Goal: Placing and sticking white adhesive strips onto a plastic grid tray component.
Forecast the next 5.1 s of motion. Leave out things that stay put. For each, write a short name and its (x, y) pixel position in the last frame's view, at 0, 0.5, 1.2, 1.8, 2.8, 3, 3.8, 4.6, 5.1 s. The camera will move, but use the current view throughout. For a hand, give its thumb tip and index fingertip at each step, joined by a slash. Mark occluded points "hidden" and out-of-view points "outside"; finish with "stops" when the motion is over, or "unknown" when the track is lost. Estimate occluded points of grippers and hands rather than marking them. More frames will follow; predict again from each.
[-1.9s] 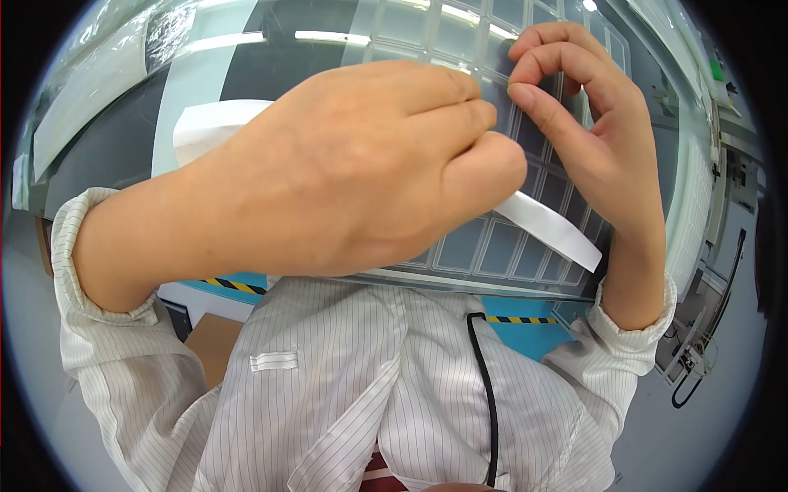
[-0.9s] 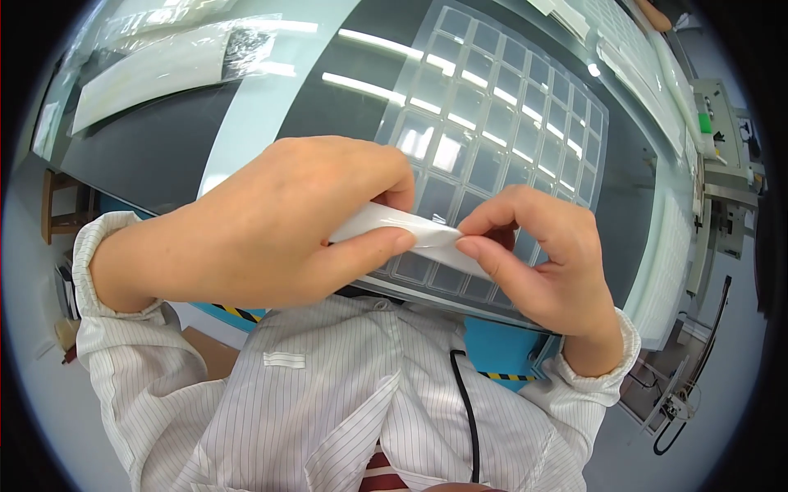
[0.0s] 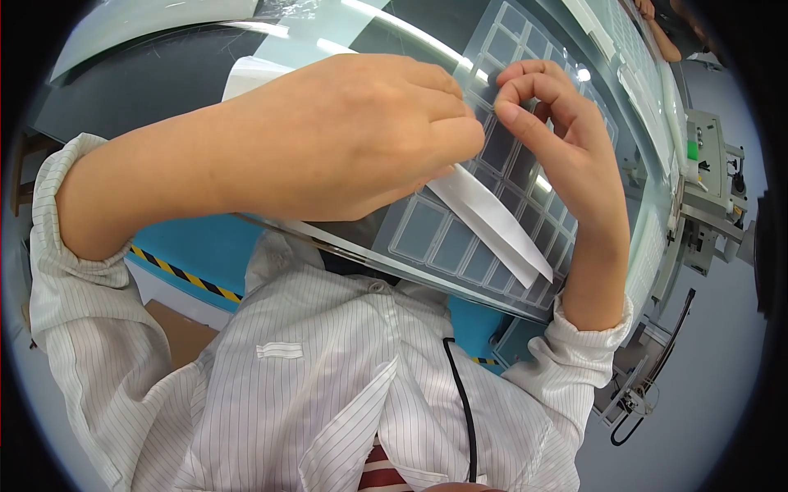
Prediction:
long white adhesive backing strip: (462, 192) (461, 186) (473, 183) (475, 172) (472, 190) (476, 177) (454, 228) (454, 234) (474, 229)
left hand: (411, 164)/(437, 143) (407, 159)/(433, 139) (423, 151)/(429, 137) (433, 142)/(439, 125) (416, 168)/(428, 144) (429, 146)/(443, 132) (409, 191)/(421, 175) (398, 191)/(414, 171) (421, 182)/(441, 161)
right hand: (500, 112)/(504, 109) (501, 107)/(503, 103) (495, 109)/(491, 106) (492, 118)/(493, 101) (493, 101)/(502, 95) (499, 85)/(514, 77) (518, 141)/(516, 139) (484, 140)/(492, 142) (509, 144)/(510, 148)

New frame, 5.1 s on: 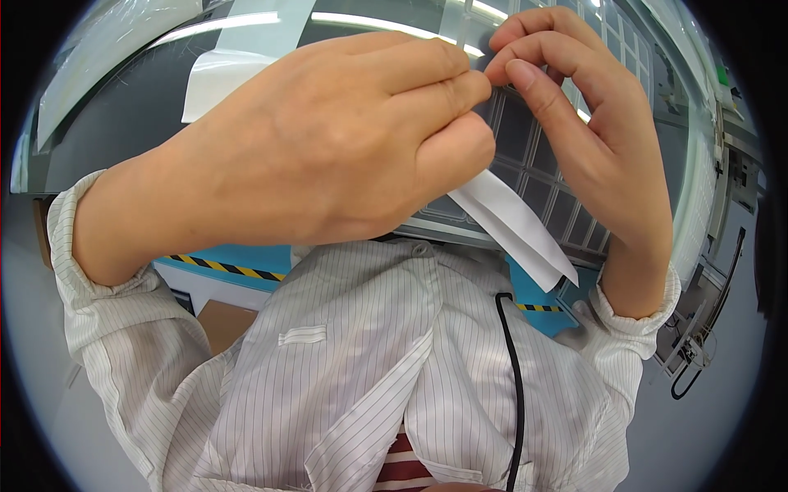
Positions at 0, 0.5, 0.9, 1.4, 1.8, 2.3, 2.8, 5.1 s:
long white adhesive backing strip: (483, 197) (478, 246) (476, 250) (480, 250) (486, 234) (446, 204) (452, 255) (477, 235)
left hand: (409, 151)/(421, 123) (389, 186)/(383, 167) (388, 192)/(375, 176) (391, 194)/(381, 173) (408, 186)/(405, 166) (402, 174)/(402, 150) (355, 206)/(354, 177) (427, 216)/(440, 200)
right hand: (504, 82)/(507, 86) (487, 97)/(493, 85) (490, 92)/(492, 82) (493, 91)/(495, 81) (482, 86)/(491, 83) (465, 84)/(461, 85) (459, 100)/(463, 88) (519, 120)/(524, 128)

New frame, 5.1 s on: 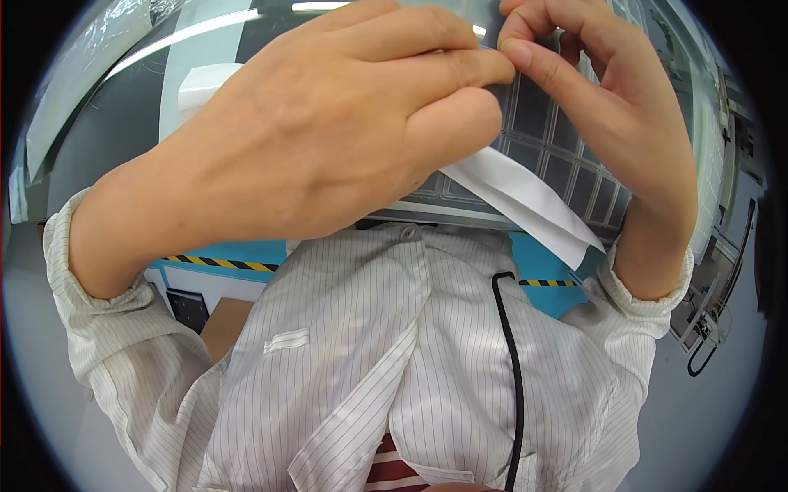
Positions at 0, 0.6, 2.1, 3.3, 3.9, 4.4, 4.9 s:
long white adhesive backing strip: (480, 172) (478, 208) (475, 145) (496, 179) (523, 158) (541, 199) (543, 144)
left hand: (423, 157)/(434, 133) (393, 179)/(397, 153) (477, 134)/(424, 125) (458, 140)/(467, 118) (483, 129)/(498, 106) (457, 151)/(453, 122) (469, 112)/(484, 93)
right hand: (510, 46)/(517, 56) (502, 103)/(502, 87) (536, 142)/(537, 119) (510, 54)/(523, 56) (542, 69)/(542, 63) (550, 71)/(554, 65) (568, 89)/(557, 58)

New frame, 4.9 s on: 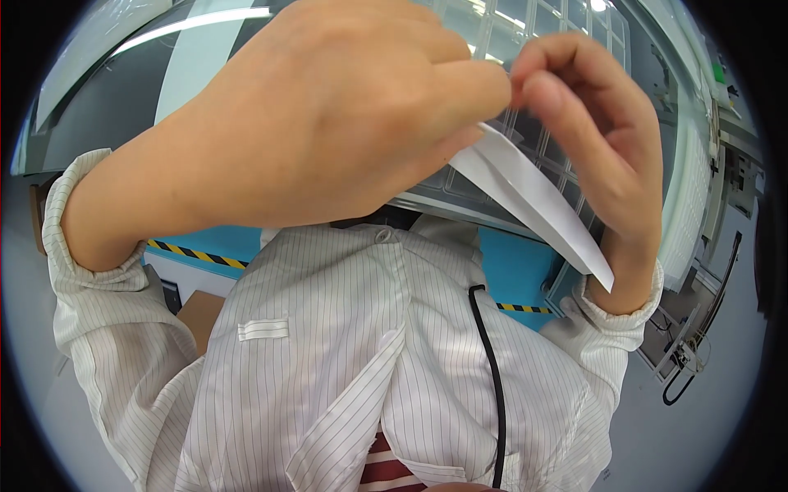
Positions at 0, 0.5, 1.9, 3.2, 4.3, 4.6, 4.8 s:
long white adhesive backing strip: (483, 157) (445, 243) (563, 256) (564, 234) (557, 261) (561, 246) (574, 226)
left hand: (409, 125)/(420, 105) (411, 229)/(411, 209) (511, 218)/(543, 209) (532, 183)/(556, 176) (505, 210)/(504, 187) (502, 193)/(514, 177) (506, 193)/(524, 182)
right hand: (519, 103)/(513, 72) (497, 242)/(502, 229) (588, 152)/(594, 151) (599, 138)/(591, 145) (577, 138)/(582, 129) (564, 115)/(579, 96) (601, 132)/(602, 122)

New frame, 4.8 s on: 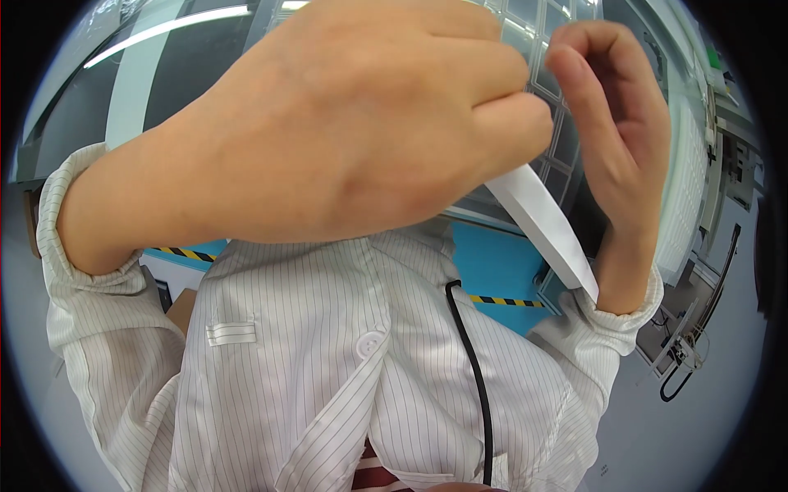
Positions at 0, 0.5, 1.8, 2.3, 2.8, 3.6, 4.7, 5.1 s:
long white adhesive backing strip: (516, 188) (426, 268) (372, 225) (343, 227) (361, 227) (385, 247) (365, 281) (358, 292)
left hand: (426, 155)/(441, 139) (369, 232)/(383, 230) (322, 195)/(302, 184) (306, 179)/(284, 180) (310, 167)/(298, 164) (314, 209)/(297, 197) (343, 191)/(316, 189) (342, 189)/(307, 193)
right hand: (542, 74)/(546, 65) (457, 255)/(461, 232) (414, 92)/(422, 77) (380, 92)/(390, 86) (363, 88)/(371, 96) (412, 108)/(407, 87) (420, 80)/(423, 69) (426, 81)/(425, 66)

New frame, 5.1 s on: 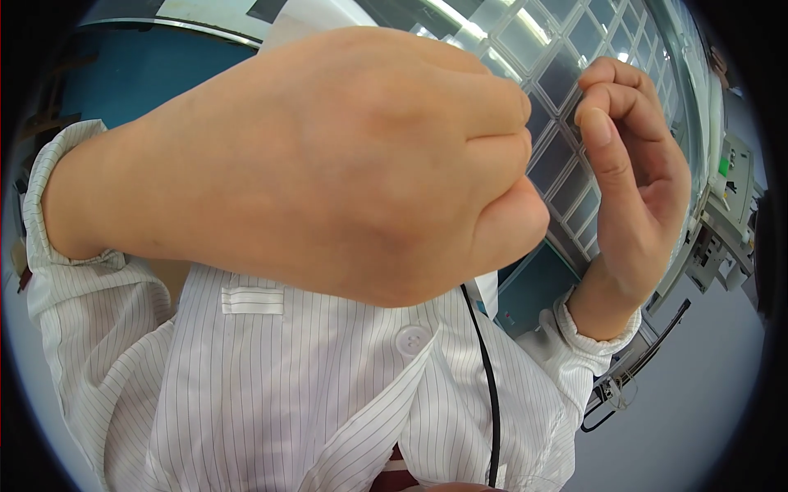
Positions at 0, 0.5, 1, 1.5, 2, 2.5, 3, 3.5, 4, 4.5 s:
long white adhesive backing strip: (485, 283) (508, 283) (529, 258) (490, 229) (471, 273) (468, 271) (466, 271) (464, 270) (475, 257) (477, 264)
left hand: (486, 174)/(473, 166) (495, 180)/(500, 171) (529, 178)/(538, 170) (496, 161)/(496, 149) (451, 175)/(437, 163) (447, 177)/(438, 161) (445, 174)/(435, 160) (445, 173)/(439, 162) (457, 173)/(459, 159) (460, 175)/(459, 162)
right hand: (579, 121)/(577, 107) (580, 113)/(580, 104) (597, 126)/(581, 113) (550, 114)/(546, 98) (539, 113)/(547, 99) (531, 96)/(545, 87) (543, 101)/(542, 92) (533, 102)/(548, 92) (559, 103)/(557, 93) (564, 104)/(560, 94)

